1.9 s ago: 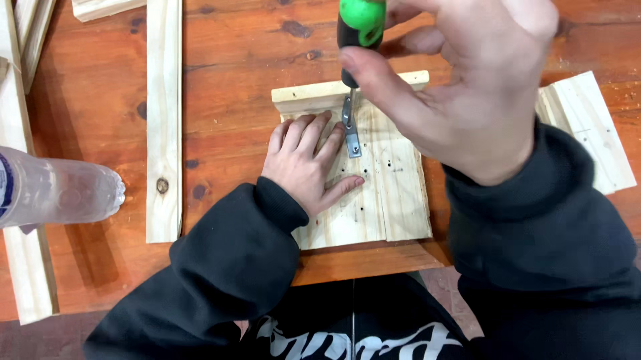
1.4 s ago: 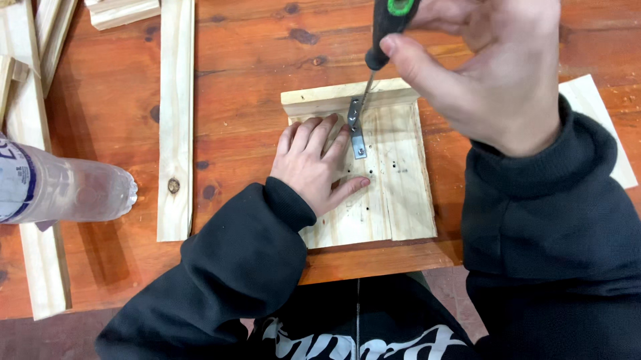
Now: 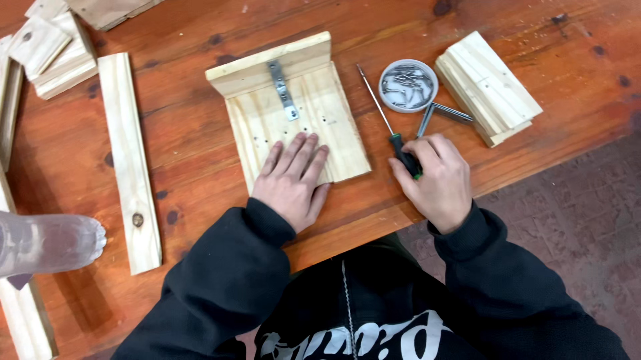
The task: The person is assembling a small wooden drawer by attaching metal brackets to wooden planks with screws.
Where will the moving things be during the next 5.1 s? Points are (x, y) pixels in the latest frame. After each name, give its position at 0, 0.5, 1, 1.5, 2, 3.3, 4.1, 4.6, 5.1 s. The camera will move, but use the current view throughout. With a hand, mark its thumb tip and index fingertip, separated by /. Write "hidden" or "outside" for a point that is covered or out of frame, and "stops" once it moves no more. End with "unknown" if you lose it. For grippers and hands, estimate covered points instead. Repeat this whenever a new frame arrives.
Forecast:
small wooden plank with holes: (495, 80) (495, 80) (495, 80) (495, 80) (495, 80) (341, 213) (302, 221) (325, 232) (341, 216)
metal L-bracket: (432, 106) (430, 109) (432, 105) (375, 149) (368, 138) (368, 138) (367, 140) (352, 210) (346, 214)
left hand: (330, 184)/(326, 148) (325, 178)/(322, 142) (323, 176)/(319, 140) (319, 173)/(316, 137) (318, 172)/(318, 141) (336, 253)/(330, 195) (304, 267)/(289, 214) (329, 271)/(322, 229) (352, 248)/(337, 207)
right hand: (396, 159)/(407, 152) (445, 120)/(445, 111) (452, 108)/(449, 105) (394, 143)/(386, 139) (406, 126)/(405, 119) (370, 228)/(363, 192) (385, 145)/(382, 138) (364, 190)/(355, 195) (359, 210)/(349, 194)

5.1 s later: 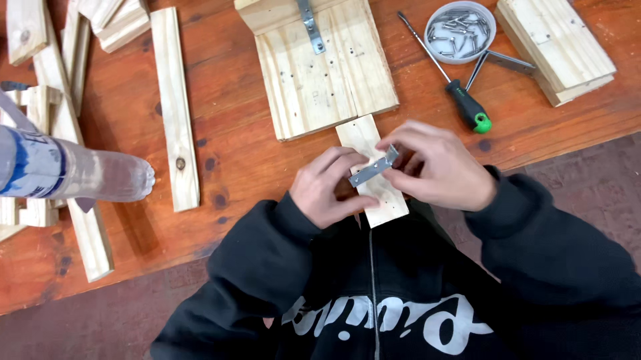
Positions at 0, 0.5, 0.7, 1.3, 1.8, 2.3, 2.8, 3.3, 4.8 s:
small wooden plank with holes: (372, 171) (379, 166) (381, 163) (379, 161) (380, 162) (384, 166) (384, 166) (382, 163) (379, 162)
metal L-bracket: (377, 168) (389, 160) (393, 156) (393, 154) stops
left hand: (380, 202)/(367, 159) (361, 170)/(369, 161) (363, 163)/(371, 158) (363, 158)/(366, 158) (363, 158)/(368, 157) (384, 118)/(389, 113) (362, 110)/(368, 106) (383, 155)/(371, 158) (379, 161)/(364, 161)
right hand: (391, 165)/(381, 147) (403, 160)/(397, 146) (409, 159)/(402, 145) (405, 158)/(400, 142) (407, 160)/(399, 139) (454, 88)/(448, 82) (461, 40)/(460, 40) (395, 141)/(392, 133) (412, 154)/(413, 108)

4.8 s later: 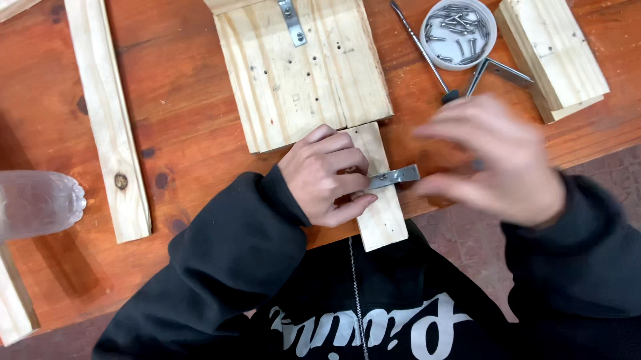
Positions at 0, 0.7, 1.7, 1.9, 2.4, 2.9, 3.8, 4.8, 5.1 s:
green and black screwdriver: (448, 94) (525, 67) (510, 147) (498, 141) (488, 124) (450, 153) (446, 188) (428, 174) (410, 189)
small metal screw: (382, 177) (385, 177) (437, 194) (437, 194) (443, 197) (434, 211) hidden hidden hidden
left hand: (378, 193)/(359, 189) (381, 197)/(377, 184) (384, 201)/(383, 182) (384, 201)/(383, 182) (385, 201)/(382, 181) (383, 201)/(383, 184) (382, 200)/(380, 184) (381, 202)/(382, 182) (376, 233)/(377, 181)
right hand: (416, 185)/(419, 133) (550, 83)/(595, 58) (549, 153)/outside (541, 144)/(630, 36) (439, 152)/outside (430, 173)/(501, 127) (428, 224)/(514, 176) (422, 209)/(480, 163) (431, 219)/(422, 175)

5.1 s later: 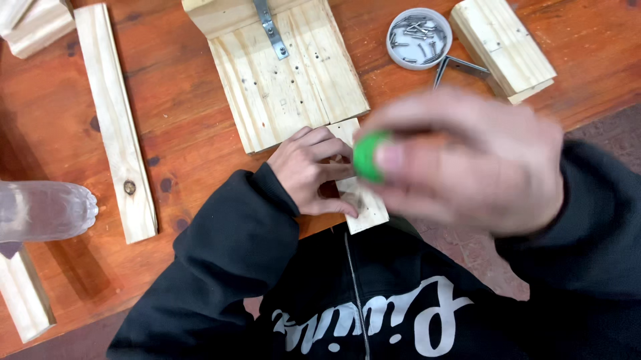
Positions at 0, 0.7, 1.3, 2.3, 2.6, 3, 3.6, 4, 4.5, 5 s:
green and black screwdriver: (369, 158) (421, 104) (407, 108) stops
small wooden plank with holes: (358, 184) (377, 174) (381, 171) (368, 168) stops
metal L-bracket: (373, 168) (388, 164) (390, 163) (354, 168) (353, 169) (352, 169) hidden hidden hidden hidden
left hand: (358, 217)/(356, 171) (373, 210)/(370, 165) (371, 189)/(363, 165) (358, 179)/(351, 162) stops
right hand: (379, 173)/(370, 140) (427, 131)/(440, 121) (409, 49)/(398, 42) (363, 161)/(377, 169) (368, 160)/(371, 169) (353, 166)/(371, 163) (362, 158)/(367, 169) (355, 160)/(366, 170) (360, 164)/(366, 172) (363, 161)/(370, 171)

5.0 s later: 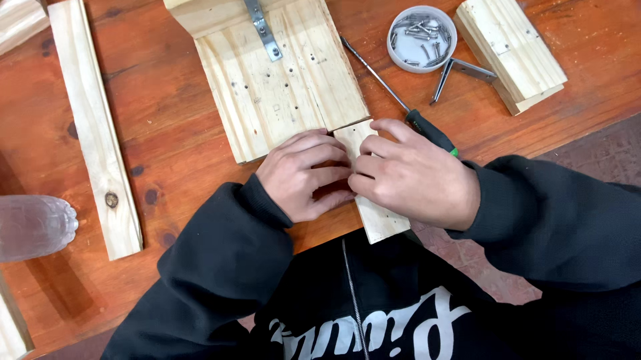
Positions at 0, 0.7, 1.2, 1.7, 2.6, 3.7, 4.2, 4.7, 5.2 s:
green and black screwdriver: (411, 115) (411, 115) (409, 114) (452, 73) (433, 150) (421, 147) (415, 145) (392, 161) (379, 164)
metal L-bracket: hidden hidden (389, 172) (391, 171) (390, 172) (386, 169) (388, 170) (373, 176) (369, 179)
small metal screw: hidden hidden (359, 182) (361, 180) (359, 182) (351, 180) (353, 180) (359, 189) (366, 196)
left hand: (361, 192)/(352, 176) (359, 191)/(352, 174) (362, 187)/(357, 176) (362, 181)/(359, 176) stops
right hand: (364, 172)/(371, 183) (360, 170)/(368, 179) (407, 125)/(422, 117) (477, 88)/(503, 56) (453, 159)/(525, 61) (455, 158)/(490, 62) (442, 156)/(480, 60) (415, 186)/(429, 134) (356, 188)/(386, 122)

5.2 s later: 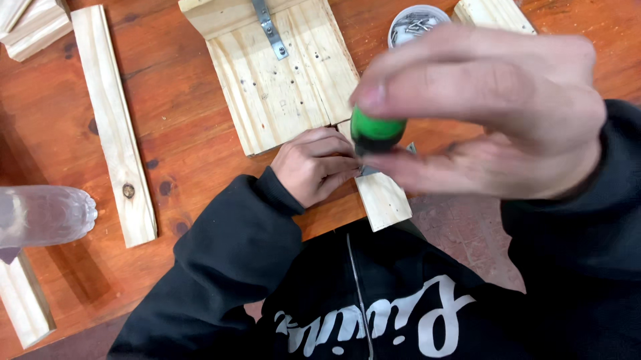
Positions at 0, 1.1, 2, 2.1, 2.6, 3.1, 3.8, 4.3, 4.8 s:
green and black screwdriver: (373, 138) (387, 144) (373, 177) (365, 170) (478, 72) (405, 96) (369, 47) stops
small wooden plank with holes: (376, 178) (374, 176) (370, 176) (370, 179) (371, 179) (373, 157) (350, 110) (386, 113) (418, 119)
metal L-bracket: (371, 169) (372, 170) (382, 167) (383, 167) (388, 166) (371, 136) (324, 103) (368, 120) (398, 125)
small metal screw: (384, 163) (384, 163) (384, 163) (384, 163) (384, 163) (370, 135) (324, 105) (368, 121) (396, 123)
small metal screw: (362, 168) (359, 176) (352, 185) (351, 180) (349, 166) (348, 156) (330, 138) (396, 129) (428, 132)
left hand: (359, 169)/(360, 165) (360, 170)/(361, 165) (361, 175)/(360, 168) (361, 173)/(358, 167) (366, 174)/(363, 170) (354, 159)/(350, 151) (336, 139)/(326, 132) (302, 134)/(286, 102) (313, 164)/(286, 93)
right hand: (354, 163)/(377, 100) (363, 165)/(399, 107) (362, 179)/(390, 150) (355, 170)/(386, 142) (496, 72)/(605, 61) (410, 112)/(433, 109) (348, 137)/(340, 126) (405, 104)/(397, 127) (436, 106)/(433, 135)

